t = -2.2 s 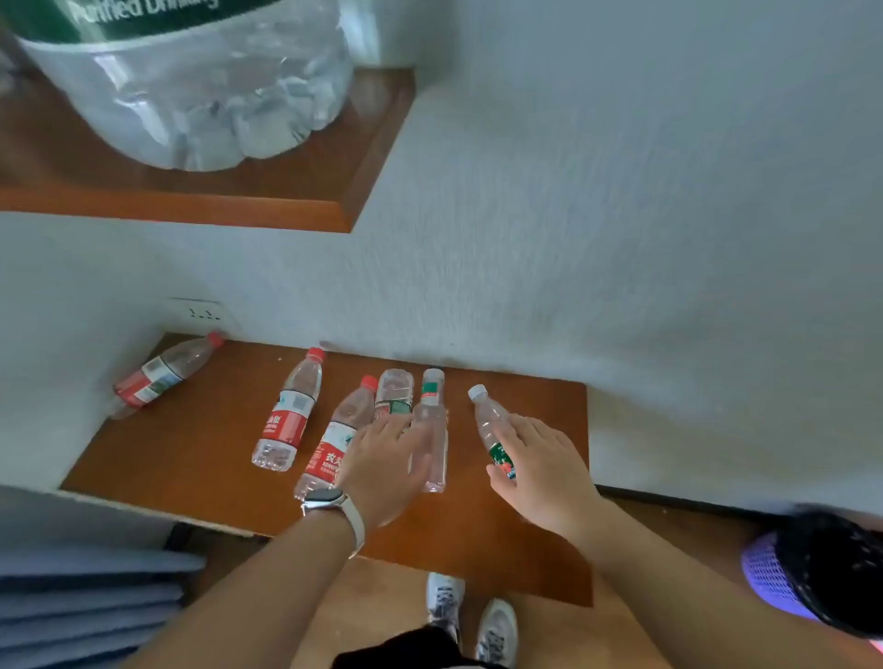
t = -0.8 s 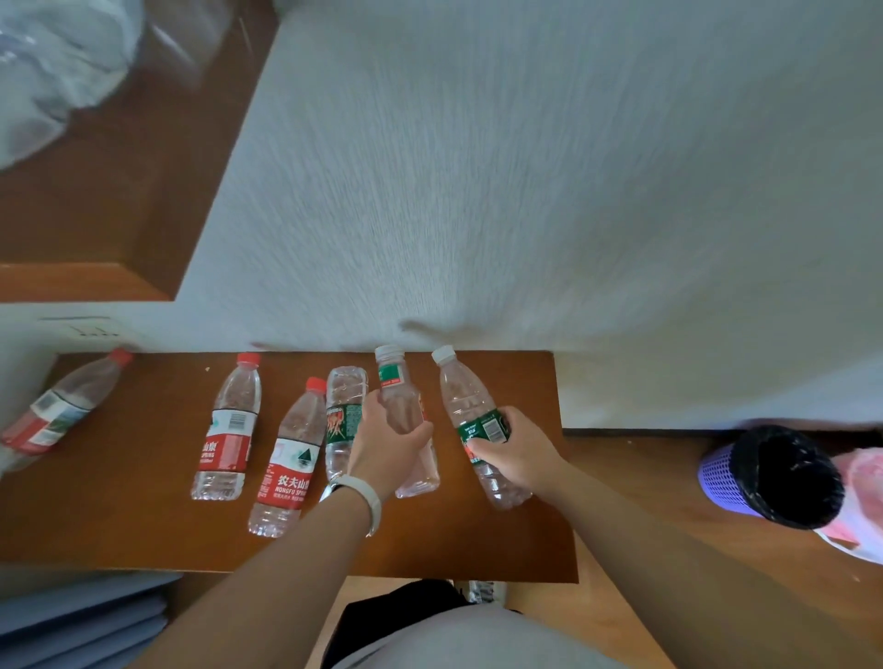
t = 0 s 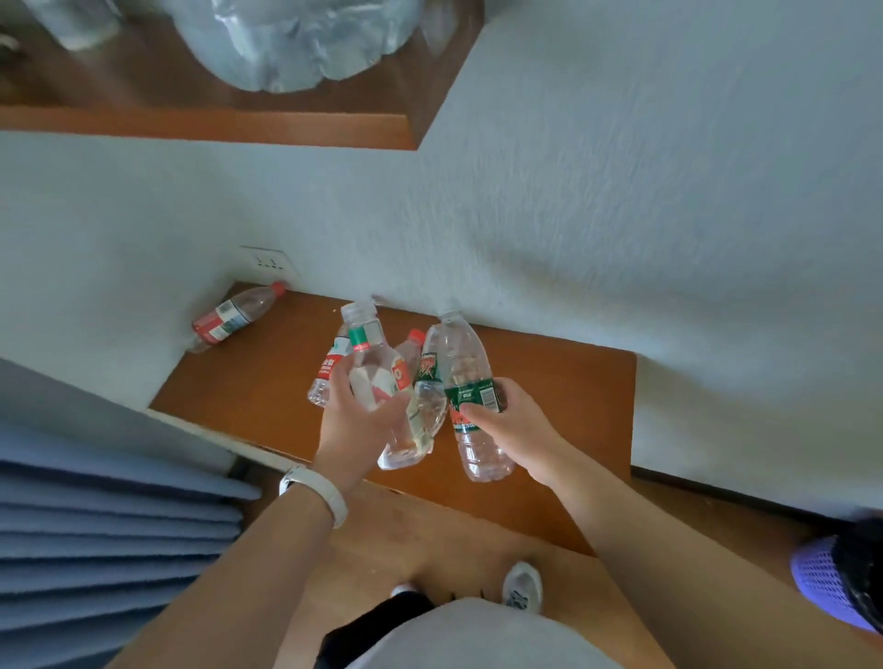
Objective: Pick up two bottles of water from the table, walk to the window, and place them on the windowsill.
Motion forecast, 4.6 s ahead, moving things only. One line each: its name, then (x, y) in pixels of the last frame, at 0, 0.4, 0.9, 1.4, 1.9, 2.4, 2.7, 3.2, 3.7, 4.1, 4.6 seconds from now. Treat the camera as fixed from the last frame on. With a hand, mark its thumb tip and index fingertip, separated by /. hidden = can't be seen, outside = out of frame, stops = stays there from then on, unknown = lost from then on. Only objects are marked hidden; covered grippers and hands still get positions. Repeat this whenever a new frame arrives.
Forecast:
clear square bottle with white cap and green neck label: (379, 386) (243, 433) outside outside outside outside outside outside hidden hidden hidden
empty green-label water bottle: (472, 399) (355, 412) (20, 584) outside outside outside outside outside outside hidden hidden
left hand: (403, 387)/(361, 353) (263, 428)/(212, 400) outside outside outside outside outside unknown
right hand: (455, 407)/(470, 388) (338, 427)/(349, 405) outside/(26, 573) outside outside outside outside outside outside unknown

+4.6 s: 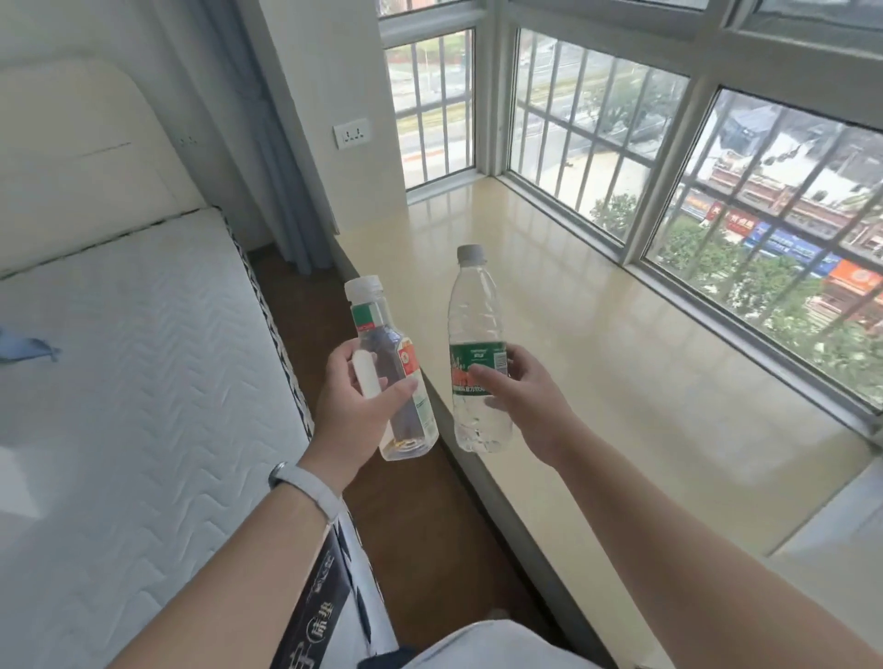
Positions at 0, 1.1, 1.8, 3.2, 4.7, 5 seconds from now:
clear square bottle with white cap and green neck label: (390, 372) (295, 244) (255, 231) (305, 136) (417, 192) (432, 195)
empty green-label water bottle: (477, 355) (378, 218) (320, 196) (347, 122) (449, 179) (466, 179)
left hand: (411, 375)/(368, 337) (305, 241)/(278, 221) (265, 225)/(239, 212) (311, 133)/(297, 120) (418, 196)/(413, 183) (435, 197)/(428, 186)
right hand: (469, 373)/(475, 353) (365, 223)/(376, 220) (310, 198)/(317, 198) (341, 120)/(348, 127) (439, 191)/(453, 190) (455, 190)/(469, 190)

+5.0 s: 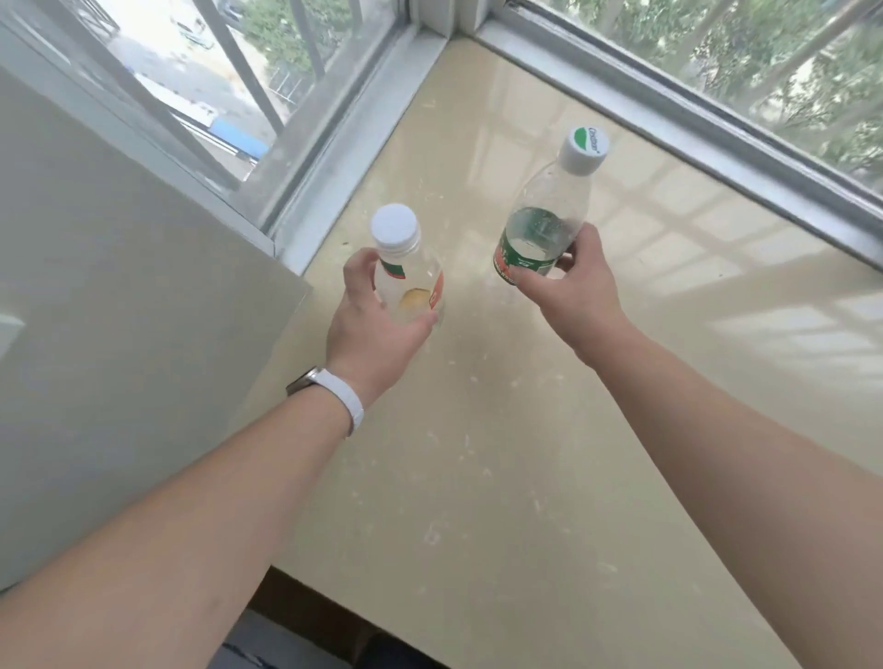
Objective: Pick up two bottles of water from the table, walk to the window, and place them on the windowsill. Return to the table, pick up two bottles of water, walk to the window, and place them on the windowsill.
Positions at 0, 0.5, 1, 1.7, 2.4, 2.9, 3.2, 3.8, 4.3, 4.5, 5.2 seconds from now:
empty green-label water bottle: (545, 221) (556, 247) (540, 264) (533, 225) (533, 225) (533, 225) (533, 225) hidden hidden hidden hidden
left hand: (436, 299)/(380, 254) (442, 310)/(389, 261) (435, 328)/(390, 267) (445, 488)/(429, 382) outside unknown
right hand: (508, 264)/(544, 235) (519, 278)/(560, 244) (543, 301)/(582, 249) (611, 436)/(636, 365) outside unknown

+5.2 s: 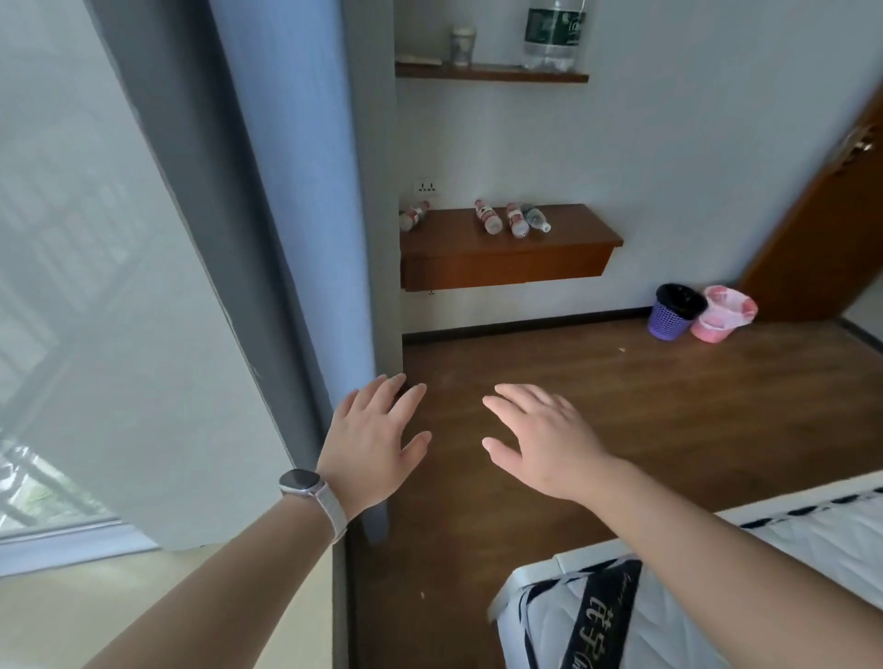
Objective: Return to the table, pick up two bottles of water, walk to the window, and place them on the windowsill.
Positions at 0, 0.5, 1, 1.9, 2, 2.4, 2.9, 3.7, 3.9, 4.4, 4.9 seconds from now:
left hand: (424, 436)/(414, 395) (450, 378)/(444, 350) (496, 284)/(491, 260) (561, 240)/(559, 229) (560, 231)/(559, 222) (537, 196)/(538, 186) (532, 192)/(531, 183) (548, 187)/(537, 179) (541, 185)/(529, 181) (529, 200)/(522, 189) (525, 205)/(515, 201)
right hand: (488, 439)/(488, 397) (501, 375)/(505, 354) (530, 292)/(531, 279) (592, 249)/(600, 241) (588, 239)/(596, 232) (560, 202)/(568, 198) (558, 194)/(564, 190) (574, 184)/(570, 183) (562, 185)/(558, 182) (547, 186)/(544, 186) (534, 200)/(534, 201)

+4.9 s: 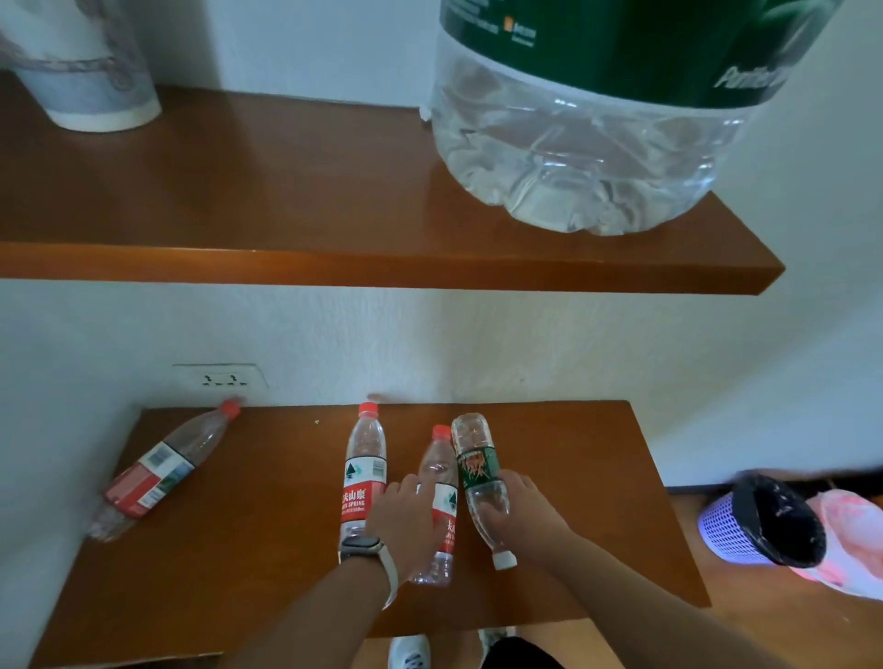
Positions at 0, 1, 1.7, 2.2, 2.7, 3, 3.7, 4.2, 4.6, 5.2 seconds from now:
red-label water bottle with red cap: (437, 506) (429, 478) (347, 495) (250, 628) outside outside hidden hidden hidden hidden
filled green-label water bottle: (481, 484) (487, 485) (434, 452) (342, 531) (266, 661) outside hidden hidden hidden hidden
left hand: (452, 508)/(434, 468) (450, 487)/(425, 467) (378, 491)/(322, 475) (290, 606)/(200, 630) outside outside unknown
right hand: (475, 503)/(486, 474) (468, 489)/(488, 470) (419, 465)/(428, 426) (329, 566)/(317, 511) outside/(227, 648) outside unknown

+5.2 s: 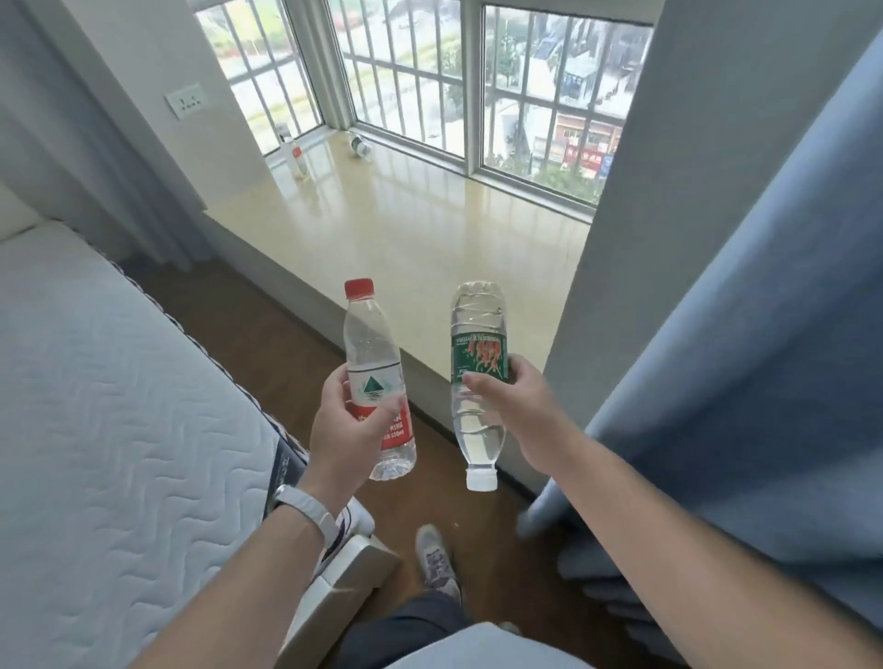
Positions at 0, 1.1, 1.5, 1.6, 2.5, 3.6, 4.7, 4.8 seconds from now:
red-label water bottle with red cap: (377, 382) (223, 251) (178, 237) (177, 223) (138, 150) (163, 113) (292, 133) (302, 136)
filled green-label water bottle: (479, 378) (313, 225) (261, 200) (253, 183) (209, 134) (237, 131) (320, 164) (327, 167)
left hand: (398, 395)/(365, 365) (237, 253)/(214, 243) (194, 237)/(168, 231) (191, 223)/(166, 218) (148, 149)/(129, 146) (168, 114)/(161, 110) (290, 144)/(290, 131) (299, 146)/(299, 134)
right hand: (463, 381)/(474, 366) (298, 228)/(312, 217) (250, 204)/(257, 196) (240, 185)/(251, 182) (195, 129)/(211, 135) (229, 128)/(238, 132) (316, 162)/(320, 167) (322, 163)/(328, 170)

